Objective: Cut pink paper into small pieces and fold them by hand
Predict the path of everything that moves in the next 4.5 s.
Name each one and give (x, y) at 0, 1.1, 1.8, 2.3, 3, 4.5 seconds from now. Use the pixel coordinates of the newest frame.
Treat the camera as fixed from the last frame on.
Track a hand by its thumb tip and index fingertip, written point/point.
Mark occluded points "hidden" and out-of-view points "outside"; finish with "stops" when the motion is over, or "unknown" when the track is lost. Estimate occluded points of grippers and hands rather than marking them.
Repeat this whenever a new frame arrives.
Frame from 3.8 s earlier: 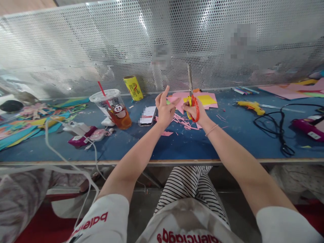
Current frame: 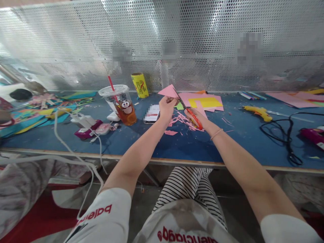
scissors with red and yellow handles: (186, 109) (199, 96) (197, 98) (197, 102) (195, 107) (191, 107)
small folded pink paper: (169, 92) (188, 105) (189, 107) (189, 103) (178, 99) (178, 101)
left hand: (178, 98)/(175, 100) (185, 115)/(185, 114) (187, 106)/(185, 106) (192, 107)/(190, 106) (179, 99)/(179, 99) (179, 96)/(180, 101)
right hand: (183, 109)/(187, 114) (191, 105)/(198, 102) (190, 109)/(196, 103) (192, 108)/(193, 109) (191, 111)/(196, 108) (187, 113)/(194, 109)

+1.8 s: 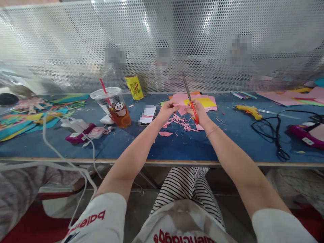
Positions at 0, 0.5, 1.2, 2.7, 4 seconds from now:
scissors with red and yellow handles: (190, 99) (190, 103) (188, 108) stops
small folded pink paper: (182, 108) (182, 104) (172, 101) (172, 103) (174, 104)
left hand: (180, 108)/(179, 107) (185, 108)/(184, 108) (173, 100)/(173, 100) (173, 98)/(173, 102) (174, 99)/(175, 103)
right hand: (184, 110)/(190, 105) (185, 109)/(187, 110) (184, 112)/(189, 109) (181, 114)/(188, 110) (182, 113)/(190, 113)

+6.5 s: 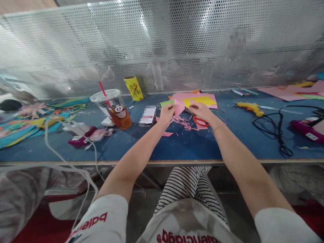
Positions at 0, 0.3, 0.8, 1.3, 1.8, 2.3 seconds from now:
right hand: (189, 110)/(189, 110) (183, 111)/(184, 114) (182, 113)/(190, 113) (189, 108)/(191, 104) (189, 109)/(188, 103) (186, 109)/(183, 106)

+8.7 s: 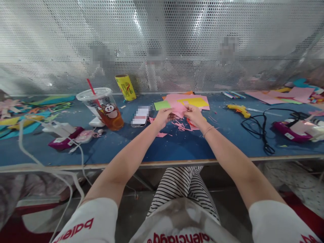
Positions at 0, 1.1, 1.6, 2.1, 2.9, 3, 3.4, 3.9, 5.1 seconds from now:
left hand: (175, 111)/(175, 111) (174, 111)/(174, 110) (172, 113)/(174, 108) (176, 112)/(176, 109) (175, 108)/(173, 108) (175, 108)/(173, 108) (175, 108)/(173, 106) (177, 111)/(174, 110) (183, 117)/(180, 118)

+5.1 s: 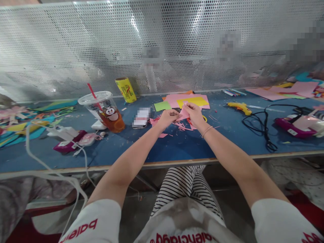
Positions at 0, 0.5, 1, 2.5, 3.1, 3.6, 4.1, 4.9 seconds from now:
right hand: (184, 106)/(186, 110) (184, 106)/(186, 110) (189, 103)/(191, 107) (183, 106)/(187, 111) (186, 104)/(190, 110) (187, 103)/(189, 110) (182, 107)/(184, 111) (190, 99)/(191, 107)

